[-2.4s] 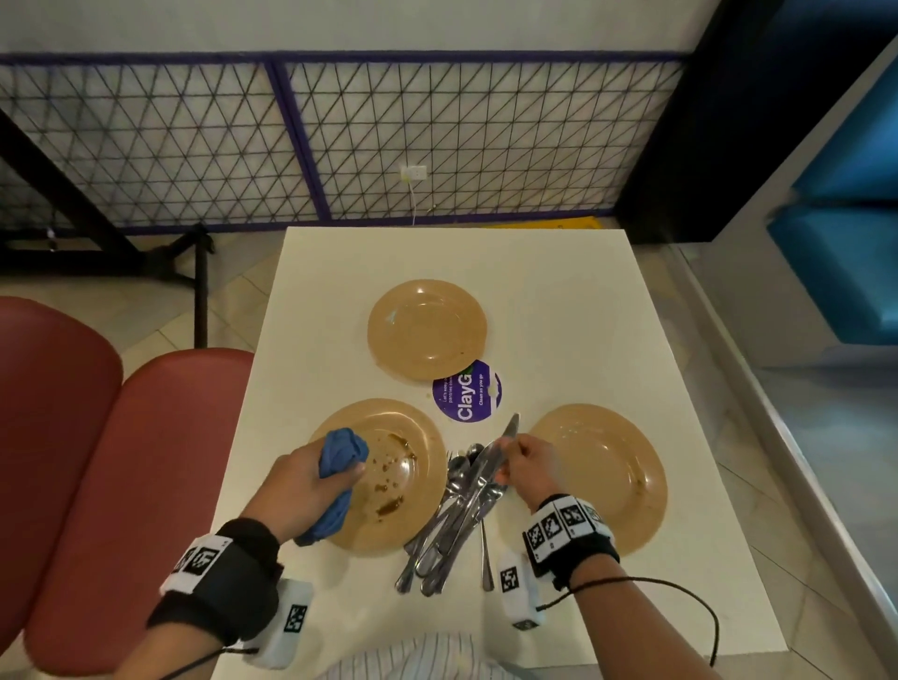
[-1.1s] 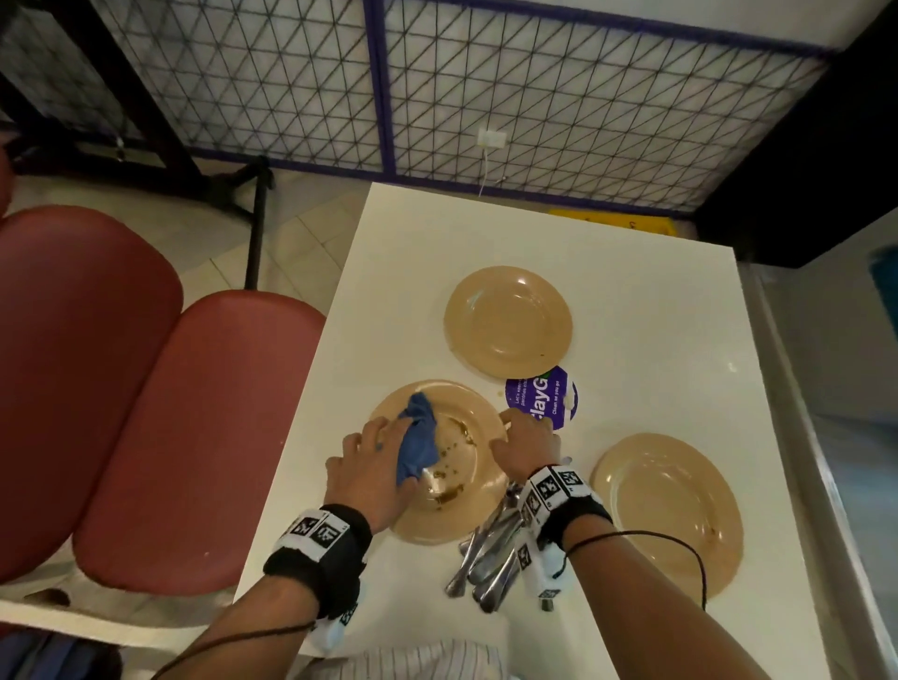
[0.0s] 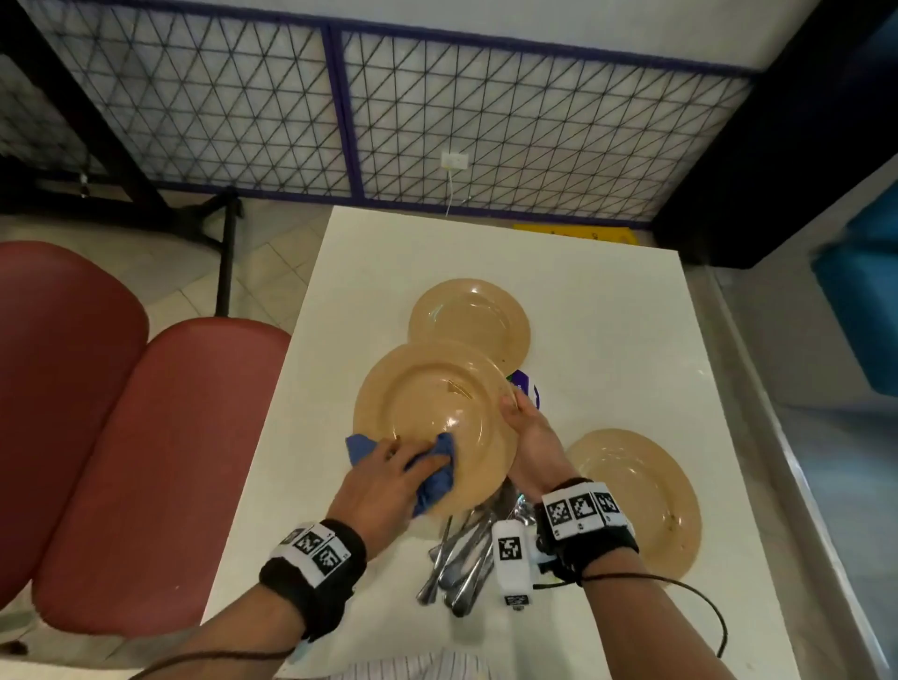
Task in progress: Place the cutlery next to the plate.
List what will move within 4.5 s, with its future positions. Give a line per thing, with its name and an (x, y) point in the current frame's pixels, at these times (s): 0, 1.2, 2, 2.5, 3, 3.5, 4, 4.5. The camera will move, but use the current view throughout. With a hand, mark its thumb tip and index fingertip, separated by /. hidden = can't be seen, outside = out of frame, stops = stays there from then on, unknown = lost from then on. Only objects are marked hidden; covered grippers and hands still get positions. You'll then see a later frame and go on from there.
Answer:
blue cloth: (418, 465) (453, 465) (424, 390) (486, 446) (536, 450) (516, 429) (433, 353) (461, 340)
tan plate: (436, 425) (491, 440) (467, 476) (506, 435) (497, 430) (492, 409) (465, 443) hidden
left hand: (412, 515)/(443, 469) (437, 494)/(473, 459) (403, 392)/(430, 352) (497, 512)/(502, 473) (534, 508)/(561, 461) (530, 493)/(554, 437) (434, 346)/(431, 295) (469, 370)/(493, 317)
right hand: (501, 393)/(483, 383) (573, 410)/(539, 391) (542, 430)/(509, 410) (589, 415)/(532, 410) (589, 409)/(529, 414) (581, 395)/(545, 384) (474, 438)/(436, 458) unknown

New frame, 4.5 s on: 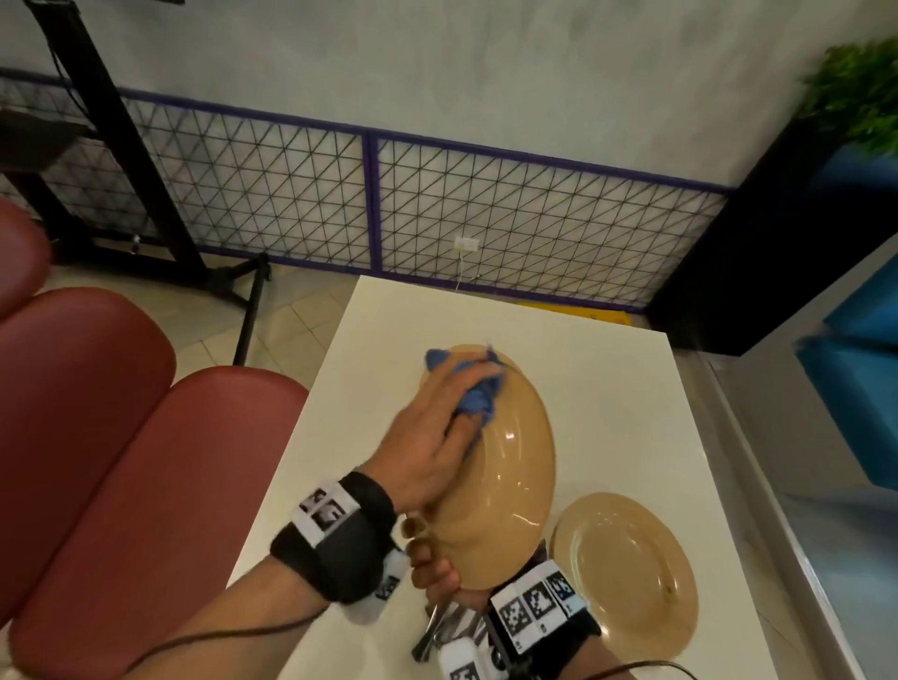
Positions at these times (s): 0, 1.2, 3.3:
blue cloth: (471, 384) (439, 517) (286, 593)
left hand: (476, 409)/(498, 367) (437, 458)/(458, 446) unknown

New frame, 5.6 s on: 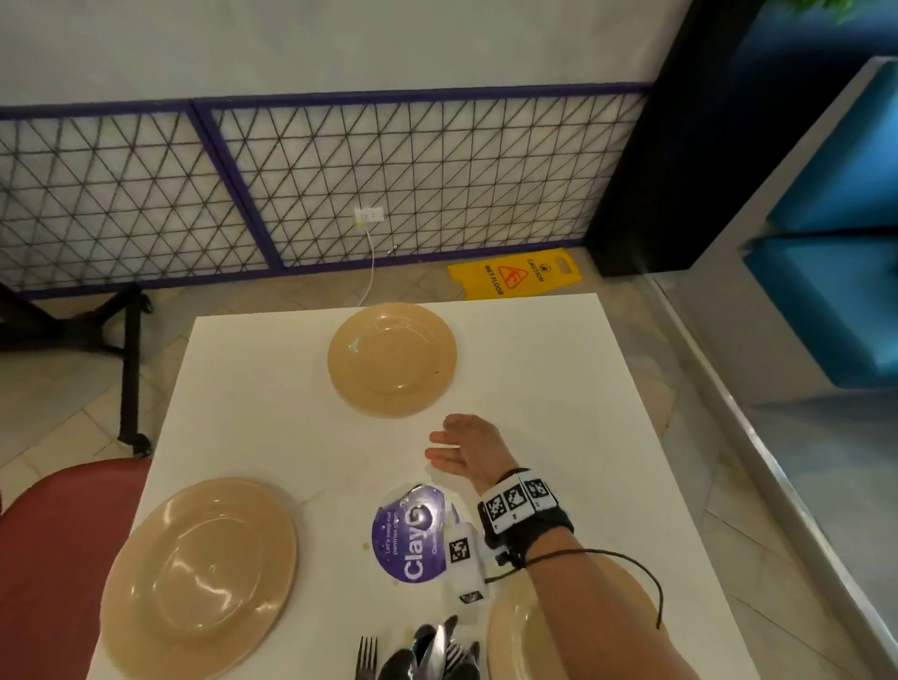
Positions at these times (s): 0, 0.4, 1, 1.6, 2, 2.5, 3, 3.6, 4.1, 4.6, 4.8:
tan plate: (572, 631) hidden hidden hidden hidden (617, 505) stops

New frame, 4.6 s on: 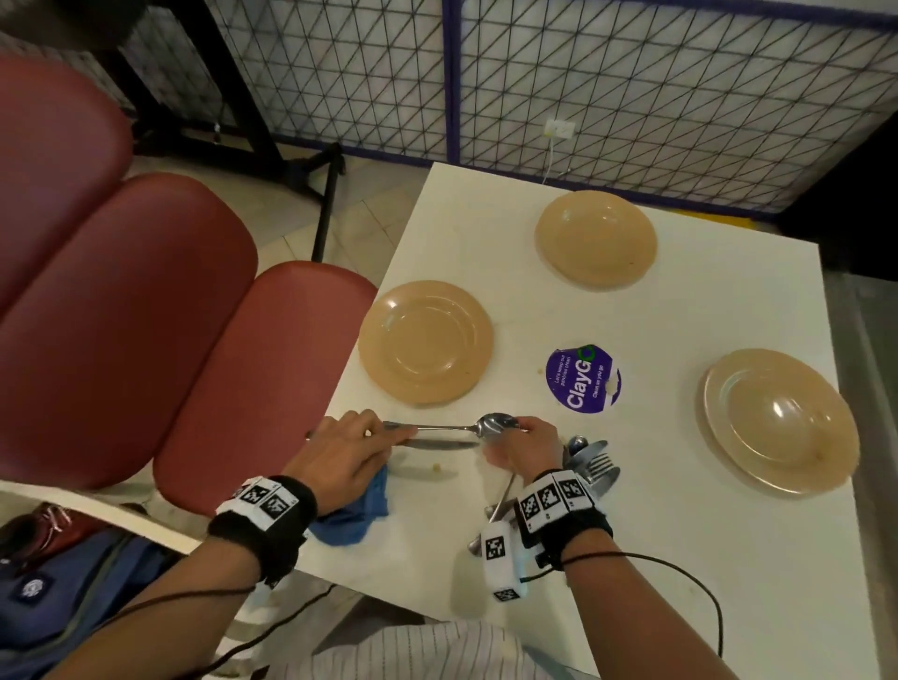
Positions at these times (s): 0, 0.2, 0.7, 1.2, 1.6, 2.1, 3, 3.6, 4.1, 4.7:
steel spoon: (456, 426) (435, 420) (417, 414) (409, 418) (411, 420) (417, 419) (408, 417) stops
steel fork: (497, 510) (497, 510) (497, 510) (497, 510) (497, 510) (497, 510) (512, 456) hidden hidden hidden
left hand: (383, 446)/(411, 426) (356, 473)/(394, 451) (355, 466)/(396, 449) (361, 464)/(398, 446) (359, 459)/(398, 442) (399, 440)/(411, 432) (516, 481)/(500, 473) unknown
right hand: (500, 438)/(502, 427) (476, 435)/(479, 427) (462, 436)/(456, 430) (461, 430)/(452, 423) (465, 431)/(457, 425) (508, 439)/(499, 438) (693, 620)/(680, 619) unknown

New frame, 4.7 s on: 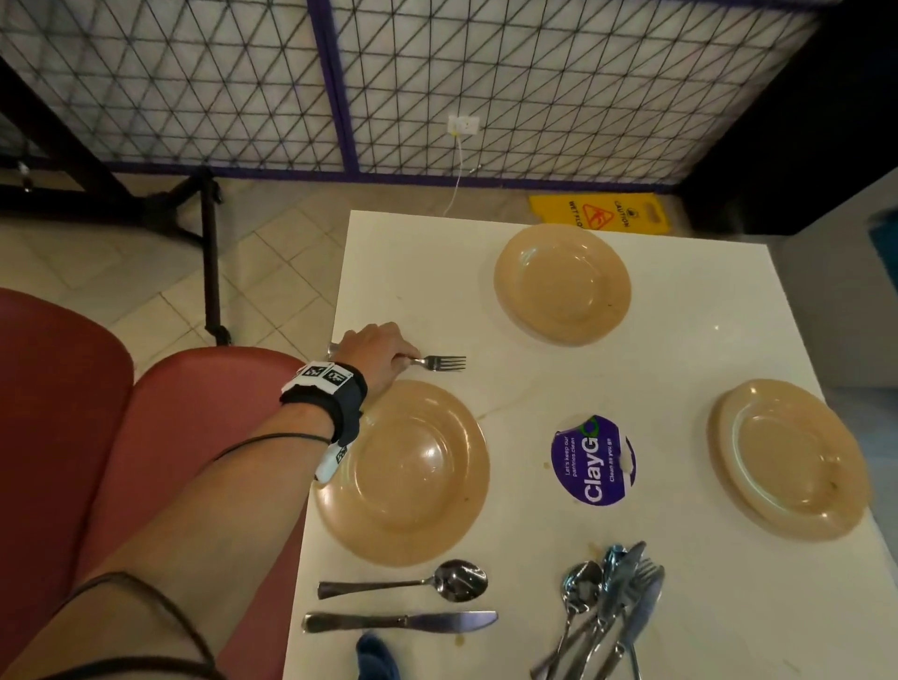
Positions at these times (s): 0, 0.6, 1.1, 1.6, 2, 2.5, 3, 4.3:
steel spoon: (567, 621) (567, 621) (567, 621) (567, 621) (574, 621) (577, 629) (559, 644) (462, 253)
steel table knife: (629, 628) (629, 628) (629, 628) (629, 628) (605, 645) (624, 663) (682, 667) (609, 347)

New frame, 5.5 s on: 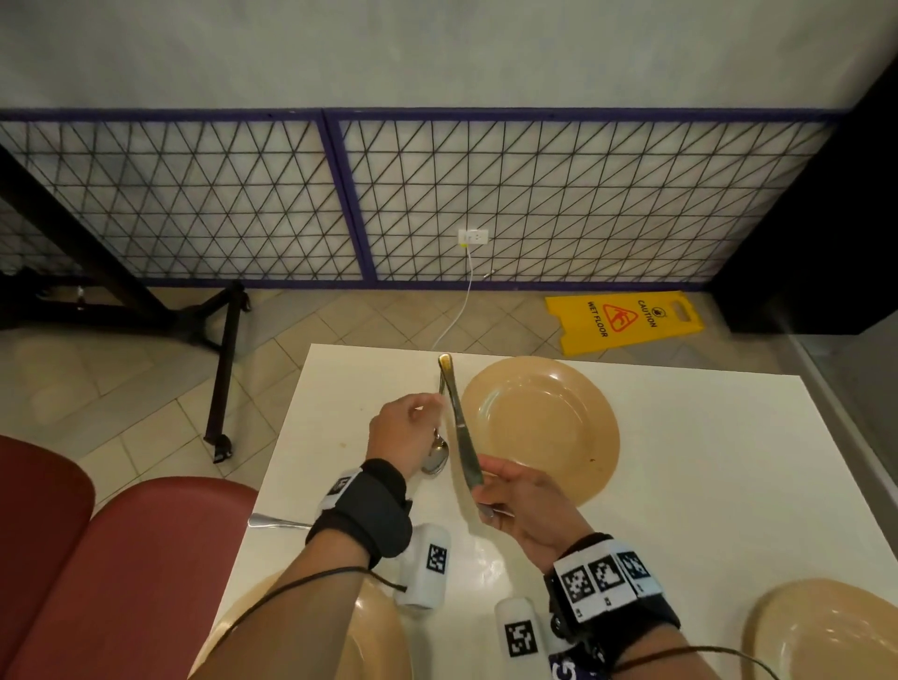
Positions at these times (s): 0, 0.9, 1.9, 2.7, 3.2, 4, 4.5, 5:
steel table knife: (464, 435) hidden hidden (401, 412) stops
steel fork: outside outside outside outside outside outside outside (737, 548)

